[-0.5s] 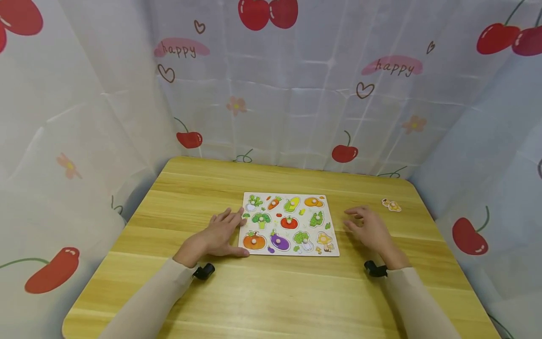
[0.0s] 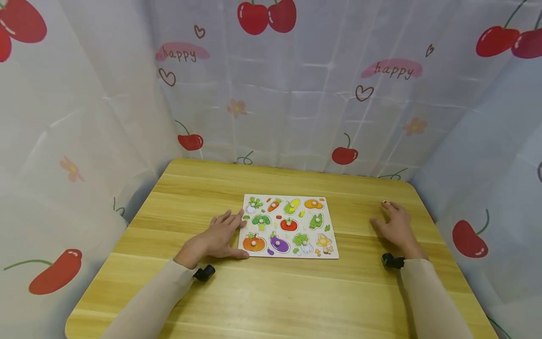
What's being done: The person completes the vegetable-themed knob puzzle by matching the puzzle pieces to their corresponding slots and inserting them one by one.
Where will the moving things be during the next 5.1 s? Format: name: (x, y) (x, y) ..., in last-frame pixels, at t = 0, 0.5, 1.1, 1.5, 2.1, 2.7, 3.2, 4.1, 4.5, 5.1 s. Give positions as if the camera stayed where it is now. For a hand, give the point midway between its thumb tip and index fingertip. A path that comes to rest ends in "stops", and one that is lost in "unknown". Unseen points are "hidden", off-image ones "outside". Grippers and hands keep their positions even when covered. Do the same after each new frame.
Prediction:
yellow mushroom puzzle piece: (388, 204) (383, 209) (376, 214) (373, 217) (367, 221) (357, 225) (350, 230) (332, 240) (326, 242) (323, 244)
right hand: (378, 212) (383, 211) (376, 215) (376, 217) (370, 219) (360, 223) (352, 228) (334, 236) (328, 240) (325, 243)

